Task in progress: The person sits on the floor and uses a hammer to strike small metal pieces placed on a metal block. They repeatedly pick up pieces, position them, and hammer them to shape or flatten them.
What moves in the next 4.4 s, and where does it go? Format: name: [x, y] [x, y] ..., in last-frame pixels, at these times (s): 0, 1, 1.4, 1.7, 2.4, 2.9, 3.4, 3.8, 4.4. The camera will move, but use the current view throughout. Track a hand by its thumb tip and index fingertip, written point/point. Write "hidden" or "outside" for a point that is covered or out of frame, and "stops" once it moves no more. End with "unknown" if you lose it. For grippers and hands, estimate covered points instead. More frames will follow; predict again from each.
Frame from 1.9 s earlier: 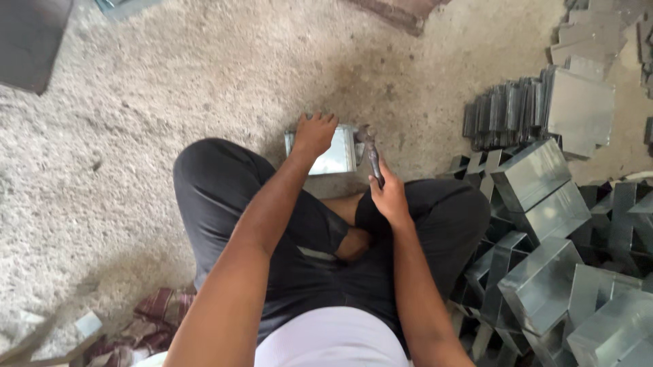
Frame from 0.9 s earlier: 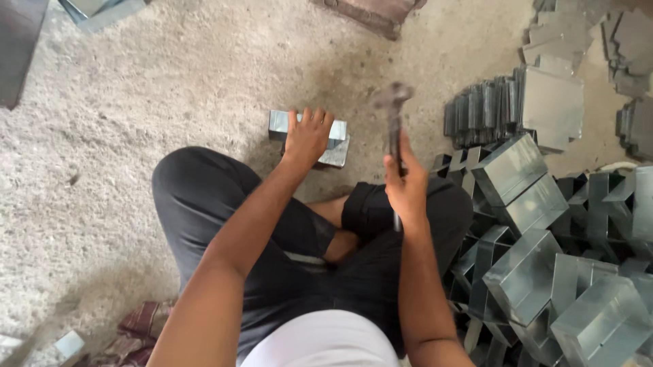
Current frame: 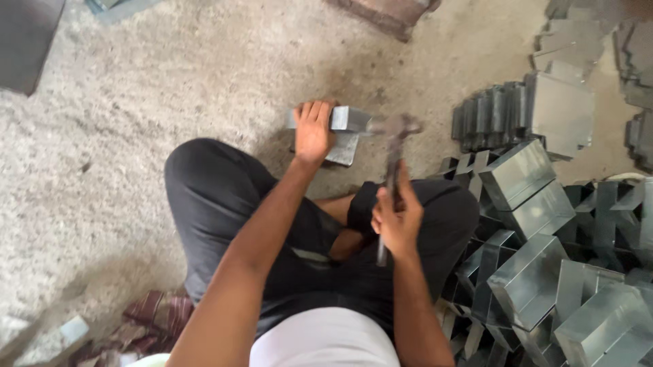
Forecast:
ball-peen hammer: [393, 175] [356, 144] [351, 144] [360, 157] [350, 148] [384, 144] [376, 171] [374, 171] [395, 150]
shallow sheet-metal box: [326, 119] [351, 123] [355, 120] [352, 120] [354, 124] [321, 128] [323, 125] [324, 136] [320, 145]
left hand: [326, 127]/[330, 109] [329, 135]/[322, 113] [335, 138]/[326, 115] [330, 134]/[329, 113] [329, 138]/[325, 119] [310, 131]/[298, 103] [305, 119]/[298, 100] [322, 121]/[323, 98] [329, 151]/[344, 117]
right hand: [381, 190]/[402, 162] [351, 163]/[356, 130] [348, 165]/[352, 136] [360, 184]/[367, 156] [350, 168]/[352, 137] [377, 158]/[393, 130] [368, 178]/[384, 158] [367, 180]/[389, 158] [382, 174]/[399, 152]

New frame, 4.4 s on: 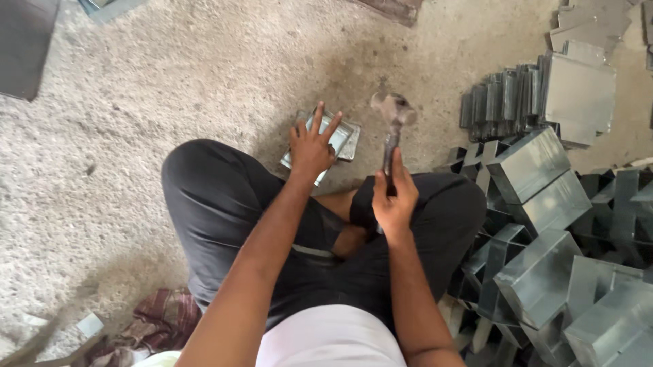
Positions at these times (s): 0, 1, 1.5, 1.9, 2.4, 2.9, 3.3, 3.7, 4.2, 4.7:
ball-peen hammer: [391, 153] [383, 154] [383, 171] [382, 171] [443, 195] [389, 163] [378, 161] [347, 171] [423, 150] [382, 170]
shallow sheet-metal box: [318, 148] [325, 153] [327, 153] [338, 111] [348, 118] [349, 119] [350, 116] [345, 123] [321, 126] [305, 117]
left hand: [328, 154]/[341, 119] [333, 153]/[341, 117] [345, 149]/[341, 122] [341, 131]/[341, 122] [313, 124]/[320, 130] [318, 126]/[322, 136] [318, 125]/[321, 136] [316, 128]/[321, 139] [339, 109]/[333, 114] [325, 109]/[320, 107]
right hand: [379, 178]/[395, 155] [378, 181]/[387, 156] [374, 179]/[388, 157] [371, 180]/[389, 158] [401, 221]/[440, 207] [372, 197]/[391, 169] [366, 194]/[378, 169] [355, 195]/[360, 173] [401, 177]/[419, 156] [373, 178]/[383, 159]

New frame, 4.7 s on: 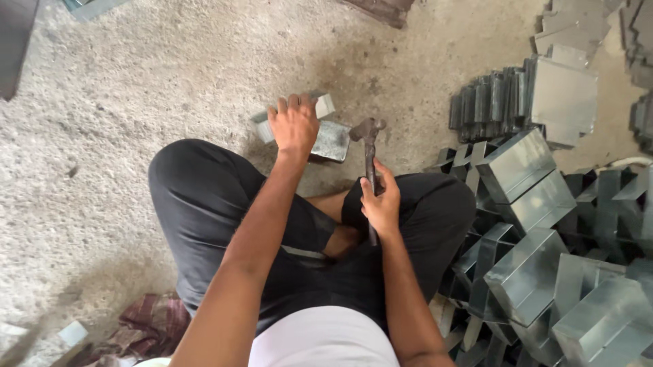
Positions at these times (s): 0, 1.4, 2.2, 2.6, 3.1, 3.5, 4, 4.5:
ball-peen hammer: [370, 171] [358, 152] [395, 150] [388, 148] [360, 171] [376, 177] [351, 152] [338, 158]
shallow sheet-metal box: [294, 117] [303, 147] [309, 131] [308, 130] [310, 134] [312, 111] [346, 126] [346, 131]
left hand: [314, 110]/[309, 108] [312, 130]/[327, 120] [326, 127]/[327, 119] [326, 128]/[326, 121] [326, 127]/[326, 122] [306, 126]/[307, 103] [323, 139]/[321, 120] [325, 140]/[323, 126]
right hand: [362, 180]/[372, 160] [354, 172]/[363, 148] [380, 168]/[399, 144] [378, 168]/[392, 143] [358, 177]/[365, 153] [366, 192]/[380, 162] [347, 182]/[357, 146] [339, 176]/[342, 145]

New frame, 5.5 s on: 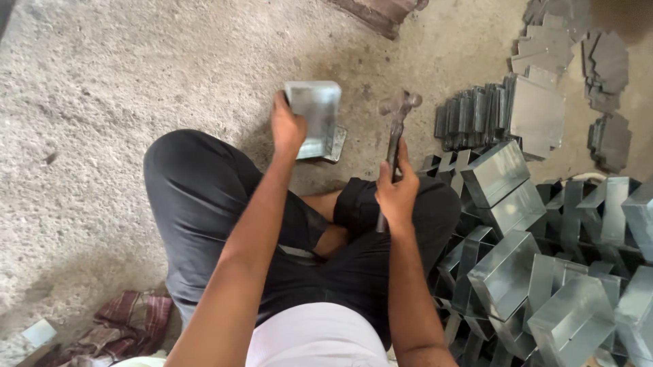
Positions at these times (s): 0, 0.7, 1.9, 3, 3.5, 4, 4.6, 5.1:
ball-peen hammer: [394, 148] [354, 169] [396, 170] [382, 158] [360, 174] [352, 166] [340, 178] [342, 195]
shallow sheet-metal box: [312, 119] [305, 131] [336, 108] [326, 128] [305, 120] [310, 123] [219, 6] hidden
left hand: [296, 117]/[290, 98] [321, 117]/[317, 92] [303, 107]/[306, 122] [335, 121]/[326, 121] [336, 135]/[328, 130] [326, 141]/[307, 100] [211, 60]/[172, 50] [263, 97]/[247, 66]
right hand: [380, 165]/[395, 141] [346, 178]/[360, 157] [372, 177]/[376, 165] [372, 156]/[386, 137] [356, 165]/[365, 156] [348, 166]/[363, 151] [329, 178]/[342, 161] [453, 202]/[480, 192]

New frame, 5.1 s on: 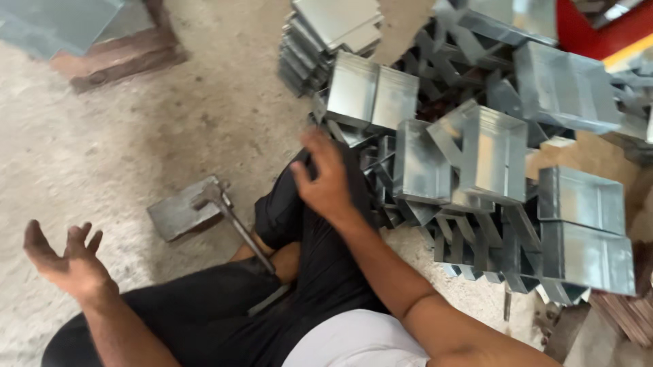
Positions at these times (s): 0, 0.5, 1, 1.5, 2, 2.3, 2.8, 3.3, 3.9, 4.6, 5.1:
ball-peen hammer: [235, 221] [235, 221] [235, 221] [224, 224] [223, 204] [186, 201] [216, 205] [185, 197] [198, 180] [209, 191] [119, 258]
shallow sheet-metal box: [494, 155] [467, 154] [153, 221] [136, 227] [147, 226] [145, 222] [143, 215] [139, 218] [133, 220] [150, 192] [157, 189]
left hand: [83, 240]/[40, 234] [153, 222]/[150, 213] [54, 244]/[53, 230] [151, 208]/[125, 196] [165, 214]/[138, 188] [171, 213]/[142, 186] [156, 204]/[149, 186] [156, 207]/[149, 194] [152, 207]/[144, 195] [160, 214]/[130, 203] [169, 210]/[146, 202]
right hand: [298, 168]/[304, 143] [435, 152]/[449, 118] [202, 225]/[176, 224] [214, 223]/[219, 204] [211, 205]/[212, 177] [187, 201]/[169, 175] [212, 206]/[201, 183] [190, 191]/[175, 166] [203, 191]/[185, 165] [211, 211]/[213, 168] [132, 256]/[96, 232]

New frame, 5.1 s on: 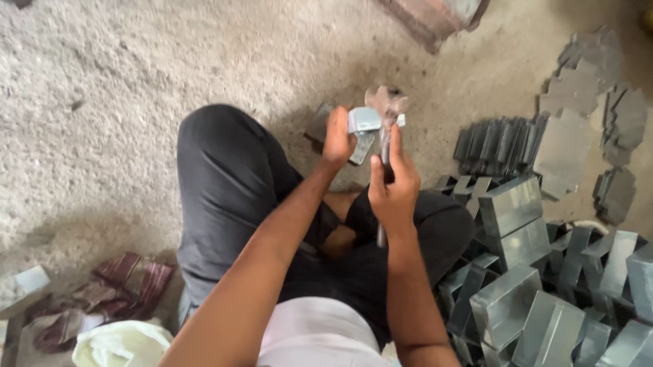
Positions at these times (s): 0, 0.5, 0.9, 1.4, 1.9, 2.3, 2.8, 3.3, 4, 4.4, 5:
ball-peen hammer: [386, 151] [385, 155] [381, 160] [405, 176] [374, 180] [397, 186] [386, 199] [473, 213] [391, 165] [389, 147] [384, 187]
shallow sheet-metal box: [374, 120] [375, 124] [372, 112] [343, 118] [334, 125] [353, 125] [347, 127] [375, 120] [378, 124] [371, 125] [335, 116]
left hand: [350, 134]/[352, 115] [350, 135]/[352, 112] [350, 136]/[349, 112] [325, 122]/[321, 94] [355, 147]/[349, 128] [361, 112]/[349, 116] [368, 120]/[357, 122] [344, 116]/[343, 130] [350, 118]/[346, 133] [347, 113]/[348, 127] [354, 125]/[352, 121]
right hand: [376, 154]/[395, 122] [374, 157]/[388, 126] [372, 169]/[388, 139] [394, 178]/[419, 157] [367, 180]/[384, 164] [390, 184]/[413, 169] [376, 195]/[393, 177] [435, 228]/[481, 219] [391, 172]/[408, 149] [386, 158]/[404, 136] [374, 183]/[396, 171]

